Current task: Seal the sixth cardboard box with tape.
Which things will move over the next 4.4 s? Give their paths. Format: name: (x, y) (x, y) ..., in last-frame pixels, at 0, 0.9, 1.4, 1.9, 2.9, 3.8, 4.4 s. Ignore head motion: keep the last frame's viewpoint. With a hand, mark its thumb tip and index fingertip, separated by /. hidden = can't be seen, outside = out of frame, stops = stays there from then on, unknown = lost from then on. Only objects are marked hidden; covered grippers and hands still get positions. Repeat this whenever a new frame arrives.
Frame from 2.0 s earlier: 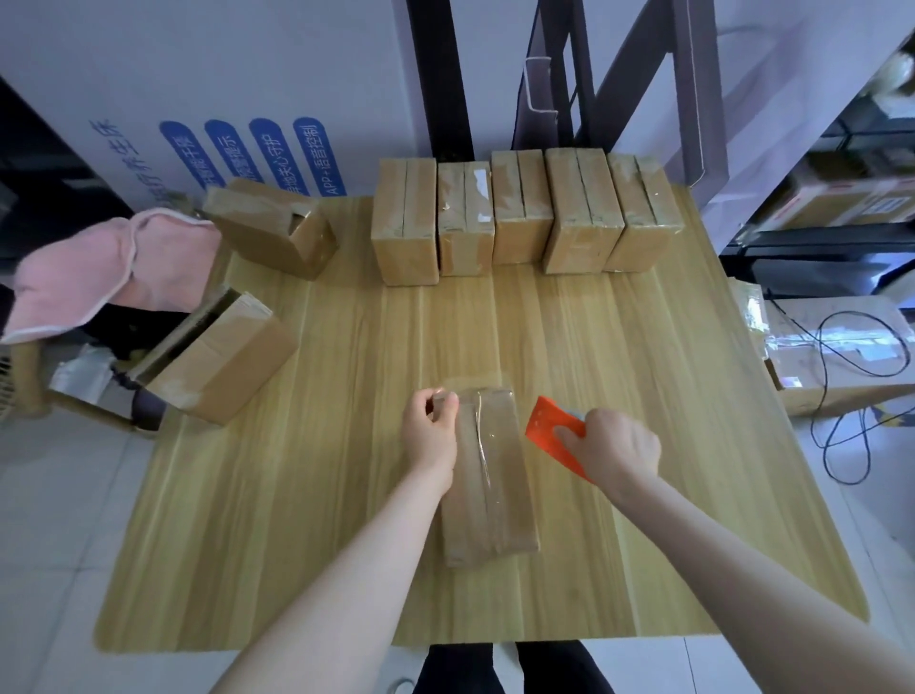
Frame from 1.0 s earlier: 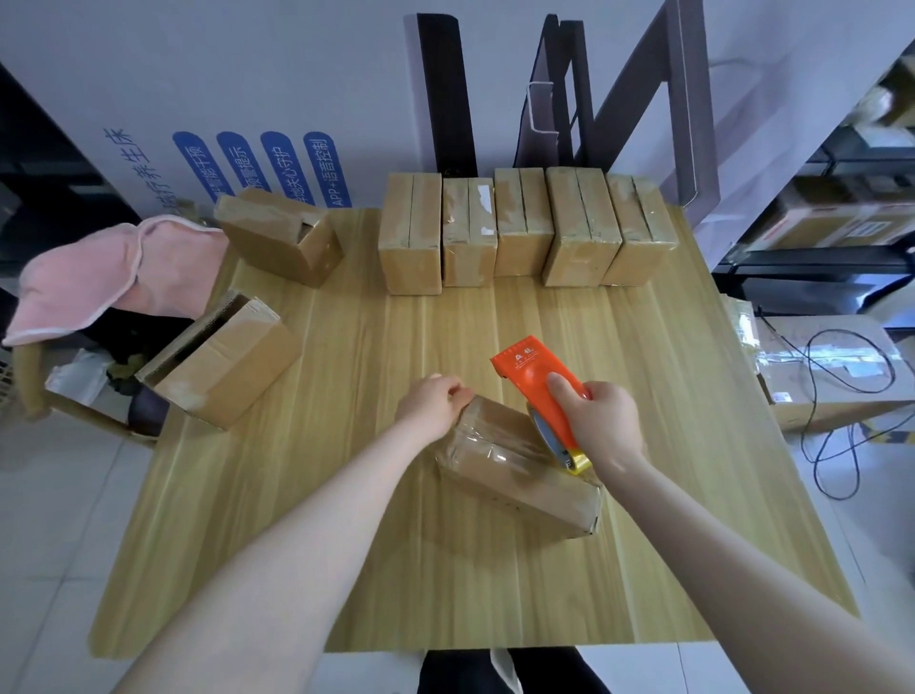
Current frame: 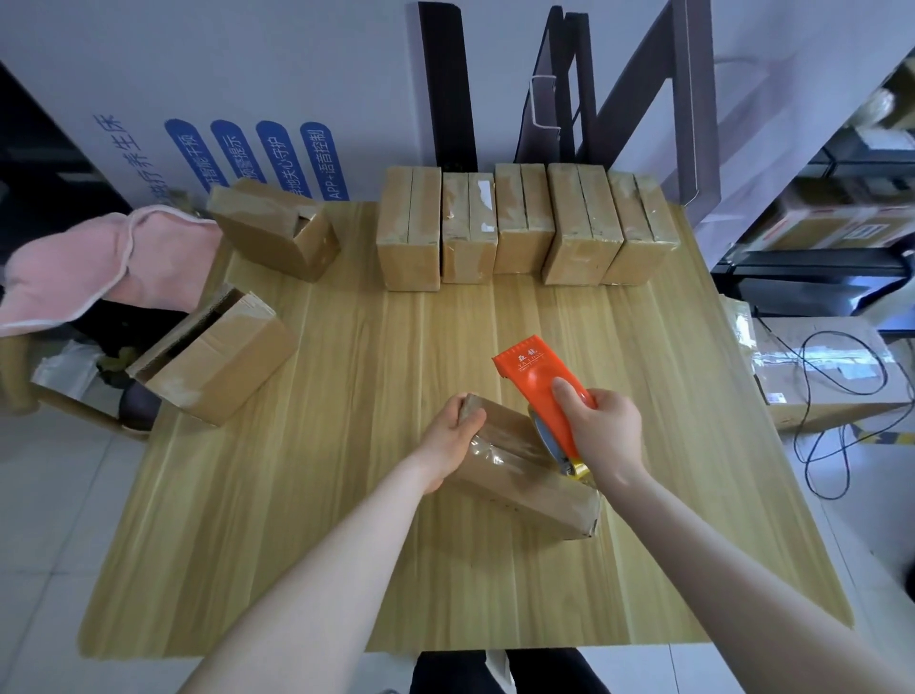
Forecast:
orange tape dispenser: (549, 398) (540, 401) (536, 389) (621, 391) (549, 387) (543, 372) (545, 373)
brown cardboard box with white label: (525, 467) (455, 468) (455, 468) (455, 468) (460, 453) (517, 451) (517, 451)
left hand: (480, 407)/(480, 400) (446, 341)/(473, 357) (458, 346)/(455, 343) (400, 342)/(401, 335) (433, 363)/(425, 362) (454, 419)/(436, 422) (462, 379)/(464, 389)
right hand: (558, 380)/(569, 423) (554, 392)/(561, 418) (540, 378)/(552, 401) (624, 384)/(639, 397) (547, 375)/(576, 388) (553, 352)/(564, 395) (554, 352)/(562, 394)

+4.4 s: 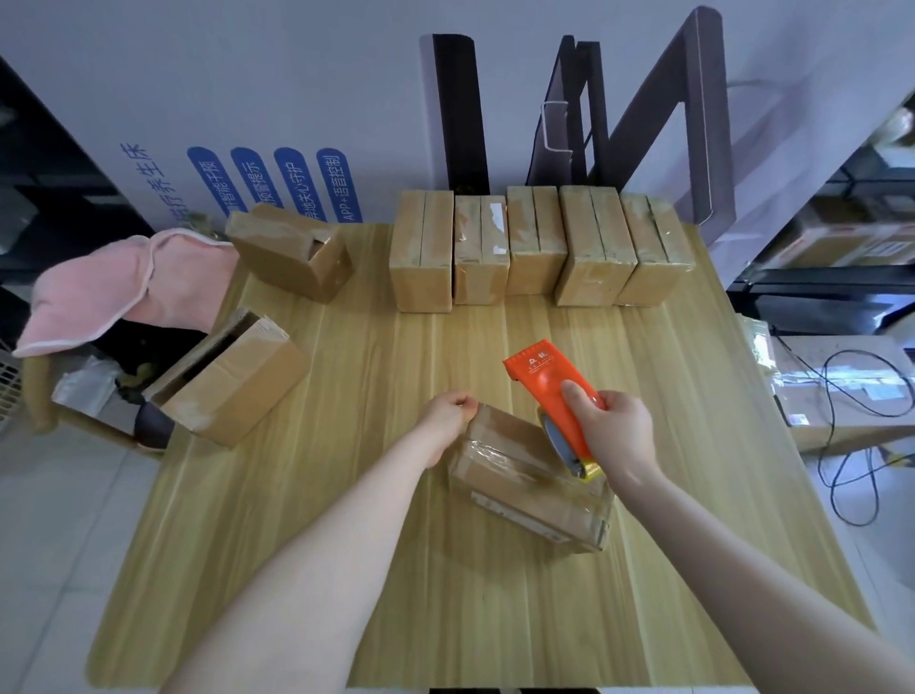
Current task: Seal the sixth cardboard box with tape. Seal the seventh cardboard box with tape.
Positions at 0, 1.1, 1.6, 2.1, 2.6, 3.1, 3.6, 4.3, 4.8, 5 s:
orange tape dispenser: (559, 401) (547, 389) (571, 376) (511, 340) (448, 285) (423, 264) (432, 273) (540, 290) (617, 373) (628, 383)
brown cardboard box with white label: (530, 479) (528, 467) (488, 437) (382, 395) (357, 282) (365, 243) stops
small brown cardboard box: (290, 253) (290, 253) (290, 253) (290, 253) (290, 253) (290, 253) (289, 248) (377, 271) (506, 474) (505, 472)
left hand: (474, 405)/(477, 415) (465, 434)/(451, 414) (488, 462)/(479, 415) (398, 397)/(362, 377) (373, 282)/(345, 262) (345, 234)/(336, 193) (310, 269)/(306, 198) (413, 305)/(382, 197) (555, 529)/(539, 415) (567, 437)/(529, 387)
right hand: (568, 380)/(577, 422) (560, 372)/(564, 413) (583, 361)/(586, 400) (519, 326)/(527, 365) (453, 273)/(461, 309) (430, 257)/(432, 291) (439, 265)/(441, 295) (557, 276)/(552, 312) (631, 355)/(622, 385) (655, 365)/(641, 398)

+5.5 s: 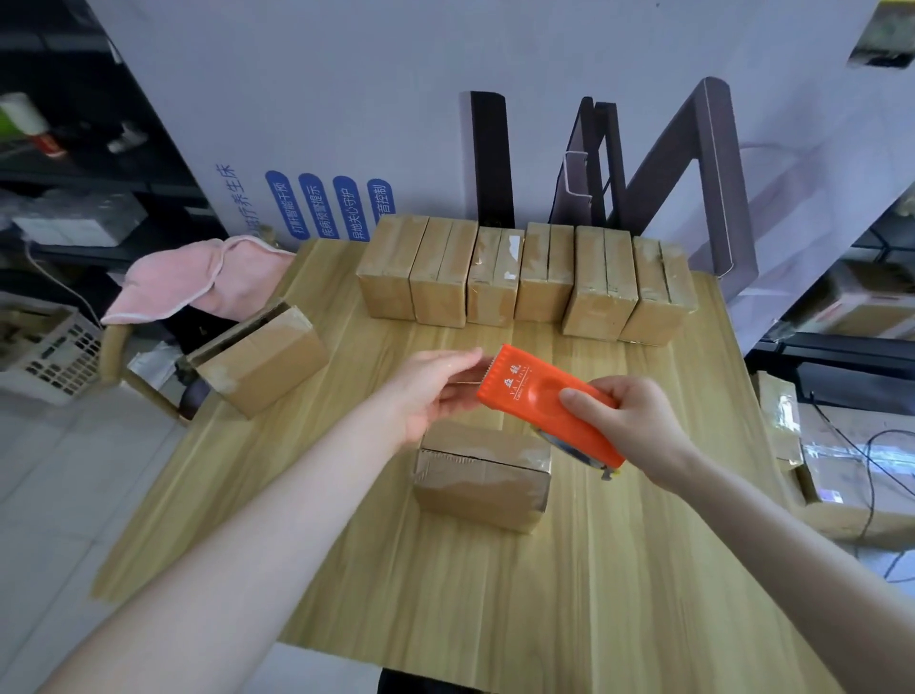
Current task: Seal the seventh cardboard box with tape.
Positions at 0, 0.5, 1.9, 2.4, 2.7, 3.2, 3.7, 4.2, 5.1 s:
orange tape dispenser: (552, 406) (517, 409) (549, 469) (547, 469) (546, 470) (548, 470) (548, 470) (549, 472) (599, 486)
left hand: (483, 355)/(491, 364) (458, 380)/(453, 370) (404, 454)/(401, 448) (415, 443)/(383, 417) (413, 431)/(421, 442) (488, 428)/(488, 410) (484, 428)/(487, 437) stops
right hand: (560, 391)/(571, 419) (523, 394)/(540, 420) (541, 454)/(569, 465) (539, 458)/(568, 469) (542, 459)/(570, 472) (541, 459)/(568, 472) (543, 461)/(574, 476) (544, 461)/(573, 475) (587, 472)/(621, 479)

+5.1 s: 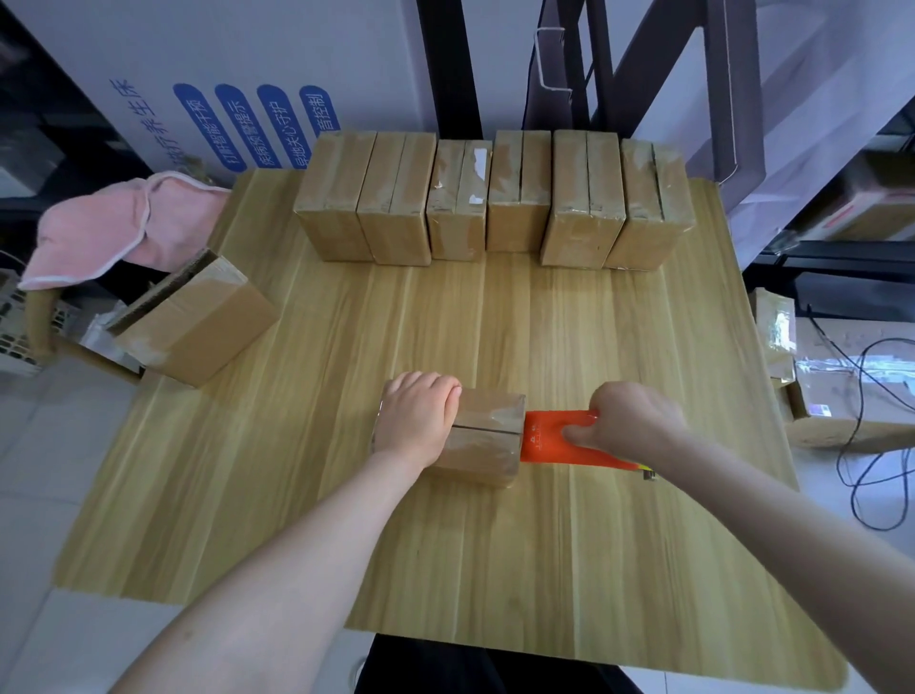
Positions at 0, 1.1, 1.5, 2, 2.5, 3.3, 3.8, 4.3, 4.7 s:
orange tape dispenser: (578, 439) (545, 413) (521, 418) (516, 386) (597, 436) (550, 432) (525, 418) (543, 395) (515, 386)
small brown cardboard box: (452, 434) (441, 473) (432, 475) (432, 475) (432, 475) (432, 475) (439, 479) (462, 467) (500, 450)
left hand: (447, 385)/(451, 392) (438, 397)/(429, 376) (444, 362)/(466, 381) (420, 345)/(424, 338) (404, 360)/(405, 361) (402, 373)/(393, 371) (436, 393)/(437, 383) (408, 403)/(406, 410) (437, 428)/(415, 428)
right hand: (565, 424)/(602, 430) (559, 409)/(565, 424) (534, 413)/(543, 429) (525, 380)/(543, 399) (596, 428)/(621, 447) (550, 418)/(580, 435) (531, 410)/(530, 421) (542, 378)/(577, 407) (521, 361)/(543, 405)

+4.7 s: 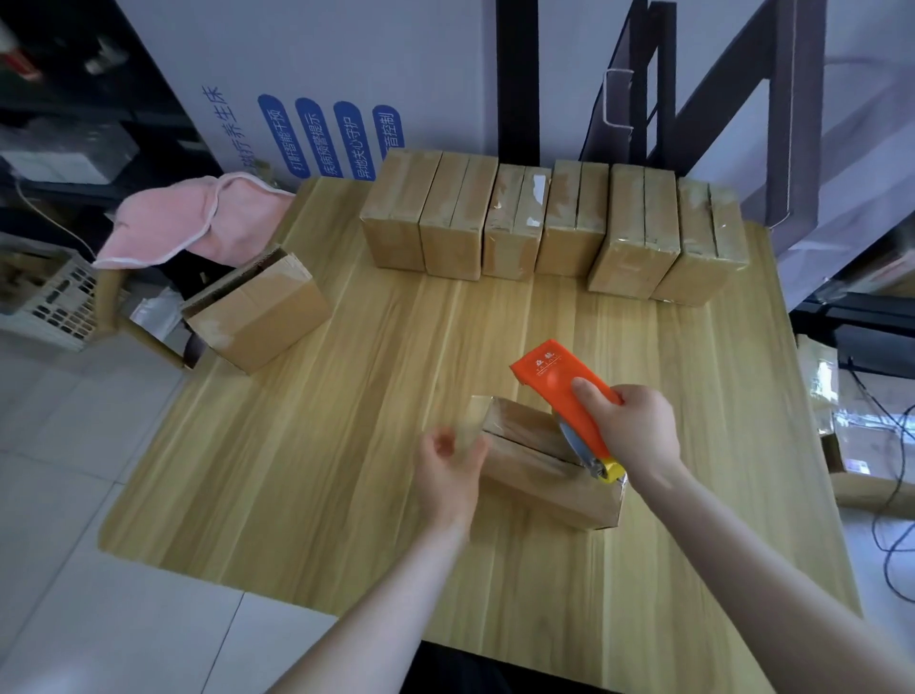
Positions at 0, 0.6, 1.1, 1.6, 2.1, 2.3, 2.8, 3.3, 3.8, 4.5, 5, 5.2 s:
orange tape dispenser: (569, 402) (572, 401) (568, 400) (619, 385) (572, 412) (565, 420) (558, 408) (647, 441) (640, 462) (589, 443) (570, 445) (584, 439)
small brown cardboard box: (549, 464) (546, 462) (542, 463) (546, 469) (477, 480) (477, 480) (477, 480) (477, 480) (477, 480) (488, 478) (488, 484) (501, 473)
left hand: (484, 436)/(461, 434) (489, 387)/(489, 412) (481, 385)/(507, 412) (552, 445)/(546, 412) (465, 379)/(469, 370) (482, 352)/(501, 368) (489, 362)/(485, 361) (437, 350)/(439, 343) (466, 381)/(465, 380) (464, 387)/(465, 389) (485, 402)/(485, 395) (473, 397)/(474, 397)
right hand: (577, 379)/(594, 424) (584, 376)/(597, 419) (582, 376)/(594, 420) (642, 367)/(644, 413) (589, 398)/(593, 434) (581, 409)/(587, 440) (567, 393)/(577, 421) (660, 431)/(669, 449) (638, 454)/(662, 472) (593, 431)/(625, 454) (567, 436)/(558, 428) (584, 426)/(600, 436)

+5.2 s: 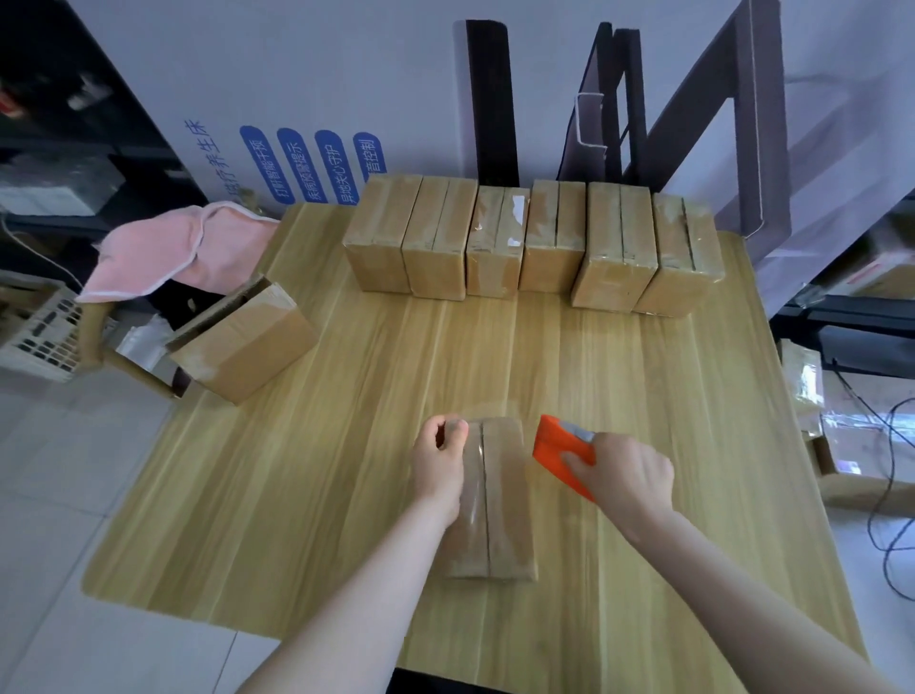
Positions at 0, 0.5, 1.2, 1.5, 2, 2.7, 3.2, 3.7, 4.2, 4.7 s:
orange tape dispenser: (572, 458) (571, 415) (585, 412) (579, 412) (591, 392) (441, 272) (394, 220) (408, 261) (399, 315) (550, 383)
small brown cardboard box: (489, 498) (555, 492) (554, 490) (552, 493) (561, 498) (305, 239) (289, 174) (325, 222) (328, 230) (328, 230)
brown cardboard box with loose flaps: (242, 338) (242, 338) (242, 338) (242, 338) (242, 338) (242, 338) (242, 338) (242, 338) (262, 354) (443, 438)
left hand: (460, 420)/(461, 420) (485, 447)/(468, 438) (502, 410)/(522, 426) (498, 407)/(519, 433) (542, 525)/(536, 429) (297, 270)/(241, 214) (300, 179)/(250, 164) (318, 225)/(309, 214) (277, 306)/(270, 300) (497, 429)/(490, 401)
right hand: (571, 445)/(588, 454) (583, 399)/(593, 439) (598, 393)/(610, 440) (597, 395)/(607, 443) (612, 379)/(616, 426) (454, 257)/(469, 309) (404, 207)/(407, 249) (416, 249)/(418, 286) (408, 307)/(409, 343) (567, 376)/(563, 416)

